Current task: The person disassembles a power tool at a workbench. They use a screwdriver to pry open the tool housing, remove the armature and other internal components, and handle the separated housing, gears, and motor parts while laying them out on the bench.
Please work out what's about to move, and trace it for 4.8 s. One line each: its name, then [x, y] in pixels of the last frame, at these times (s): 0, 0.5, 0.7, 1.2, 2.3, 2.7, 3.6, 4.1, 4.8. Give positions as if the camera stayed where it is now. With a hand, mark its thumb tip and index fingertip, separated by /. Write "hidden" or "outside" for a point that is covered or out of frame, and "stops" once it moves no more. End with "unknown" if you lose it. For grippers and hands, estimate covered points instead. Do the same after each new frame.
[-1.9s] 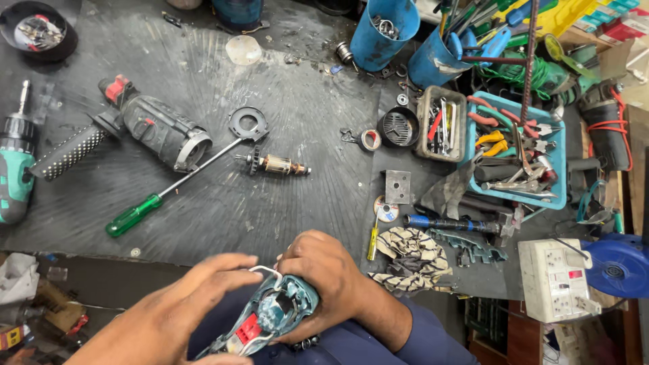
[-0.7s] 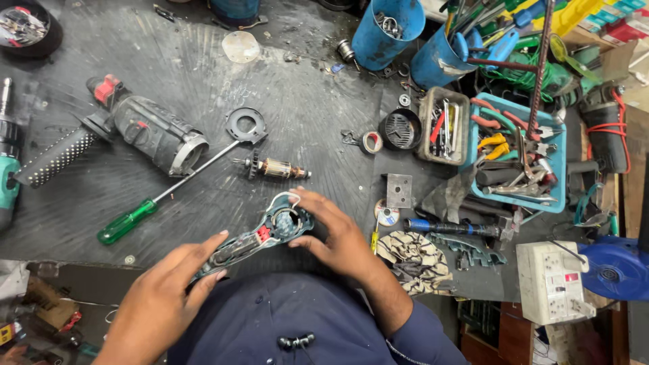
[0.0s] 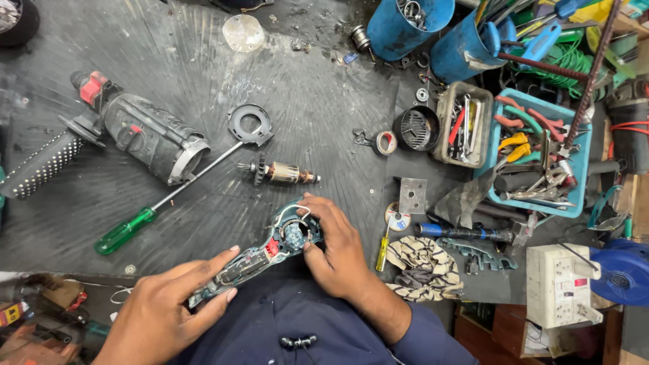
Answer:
teal drill motor housing with handle and cord: [266, 253] [266, 257] [266, 256] [262, 238] [268, 264] [289, 263] hidden hidden [410, 295]
left hand: [234, 295]/[238, 243] [231, 301]/[236, 253] [233, 299]/[238, 249] [225, 285]/[205, 244] [173, 337]/[184, 301] outside/[177, 339] [163, 358]/[160, 291] [223, 316]/[223, 306] outside
right hand: [310, 243]/[303, 209] [314, 236]/[301, 209] [314, 235]/[295, 212] [313, 226]/[304, 196] [260, 305]/[242, 278] [279, 310]/[280, 317] unknown

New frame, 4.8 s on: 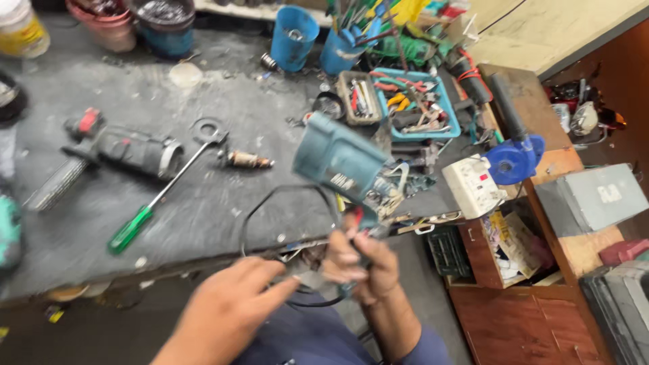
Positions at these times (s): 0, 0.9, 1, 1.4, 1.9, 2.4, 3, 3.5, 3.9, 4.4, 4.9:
teal drill motor housing with handle and cord: [345, 172] [478, 27] [456, 35] [393, 72] [395, 73] [395, 74] [427, 60] [457, 65] [439, 71] stops
copper-wound motor armature: [244, 160] [244, 160] [244, 160] [244, 160] [244, 160] [244, 160] [244, 160] [244, 160] [244, 160] [244, 160] [236, 181]
left hand: [270, 300]/[288, 279] [190, 265]/[185, 249] [186, 269]/[180, 253] [187, 284]/[182, 269] [207, 263]/[203, 247] [213, 257]/[208, 245] [209, 264]/[207, 248] [207, 271]/[201, 254] [136, 221]/[132, 220] [230, 214]/[227, 196] [229, 215]/[207, 200]
right hand: [356, 246]/[347, 239] [451, 60]/[462, 51] [436, 62]/[452, 49] [385, 98]/[405, 84] [384, 106]/[408, 92] [386, 106]/[405, 95] [406, 91]/[427, 79] [431, 79]/[450, 76] [483, 74]/[497, 80] [259, 183]/[261, 152] [264, 188]/[259, 194]

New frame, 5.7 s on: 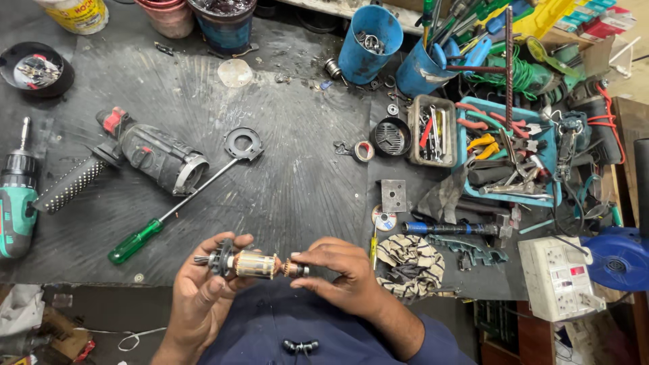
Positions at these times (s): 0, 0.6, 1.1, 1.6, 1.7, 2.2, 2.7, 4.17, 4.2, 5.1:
copper-wound motor armature: [253, 265] [248, 259] [264, 263] [261, 261] [258, 262] [259, 261] [259, 260] [289, 254] [288, 254] [286, 262]
left hand: [219, 279]/[229, 235] [212, 270]/[225, 233] [243, 282]/[239, 238] [238, 278]/[235, 237] [236, 278]/[234, 238] [235, 276]/[232, 236] [234, 275]/[231, 235] [269, 283]/[252, 237] [268, 280]/[249, 237] [265, 280]/[236, 239]
right hand: [295, 286]/[294, 256] [303, 271]/[301, 254] [304, 260]/[306, 261] [298, 276]/[294, 264] [295, 297]/[306, 247] [307, 268]/[303, 250] [306, 267]/[303, 249] [298, 270]/[291, 241] [300, 269]/[292, 240] [294, 275]/[287, 245]

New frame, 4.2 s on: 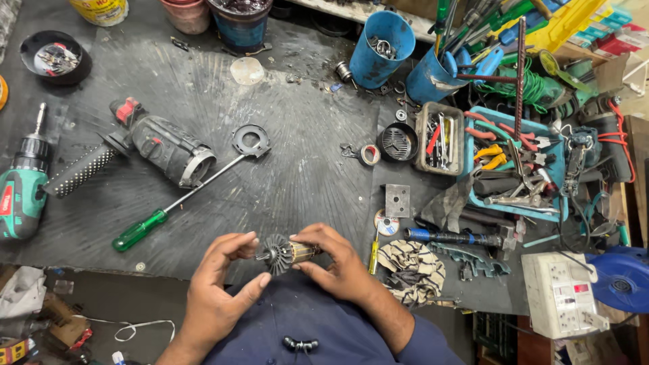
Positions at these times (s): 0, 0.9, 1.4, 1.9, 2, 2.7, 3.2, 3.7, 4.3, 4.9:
copper-wound motor armature: [289, 252] [286, 260] [287, 262] [290, 270] [292, 272] [304, 245] [330, 199] stops
grey drill gearbox with side handle: [166, 146] [166, 146] [166, 146] [166, 146] [166, 146] [166, 146] [165, 146] [270, 282] [283, 273] [282, 255]
left hand: [267, 277]/[252, 233] [264, 277]/[238, 234] [267, 278]/[235, 234] [274, 285]/[240, 241] [283, 287]/[252, 248] [192, 192]/[185, 154] [170, 179]/[188, 116] [283, 312]/[262, 234] [294, 310]/[279, 227] [297, 299]/[272, 223]
right hand: [300, 268]/[294, 239] [294, 274]/[289, 244] [291, 280]/[286, 247] [292, 285]/[283, 257] [293, 292]/[285, 260] [300, 258]/[307, 233] [309, 254]/[322, 211] [310, 332]/[314, 232] [311, 332]/[307, 234] [306, 303]/[302, 222]

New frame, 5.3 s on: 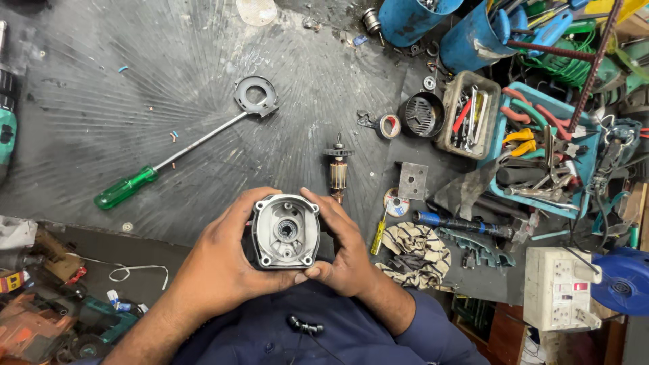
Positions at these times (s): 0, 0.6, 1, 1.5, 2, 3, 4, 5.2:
grey drill gearbox with side handle: [285, 231] [278, 261] [285, 273] [231, 241] [195, 192] [219, 190] [202, 187] [210, 187]
left hand: [303, 274]/[278, 196] [284, 298]/[272, 214] [264, 298]/[275, 205] [206, 253]/[195, 198] [160, 225]/[153, 174] [206, 211]/[198, 187] [212, 205]/[184, 201] [212, 200]/[184, 188]
right hand: [308, 279]/[305, 192] [298, 305]/[301, 216] [280, 309]/[298, 229] [236, 293]/[268, 228] [240, 234]/[262, 182] [235, 222]/[247, 166] [229, 229]/[239, 168] [229, 220]/[243, 165]

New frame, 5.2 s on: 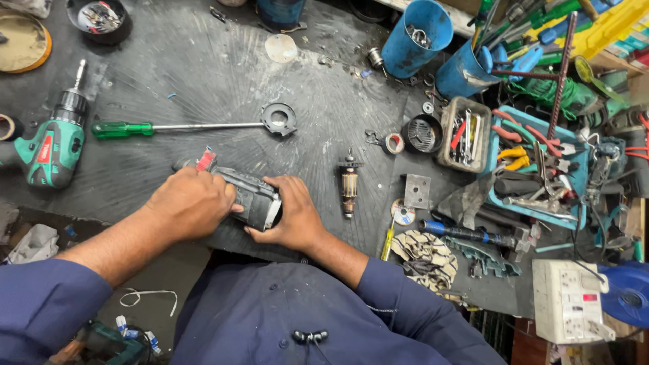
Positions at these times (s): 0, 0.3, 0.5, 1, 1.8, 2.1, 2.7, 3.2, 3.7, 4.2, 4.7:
left hand: [237, 209]/[214, 198] [238, 203]/[216, 202] [239, 221]/[220, 236] [189, 238]/[166, 209] [186, 238]/[192, 245] [192, 247]/[176, 240] [182, 252]/[171, 250] [153, 264]/[163, 249] [154, 251]/[188, 261] [181, 265]/[159, 255] [162, 248]/[207, 271]

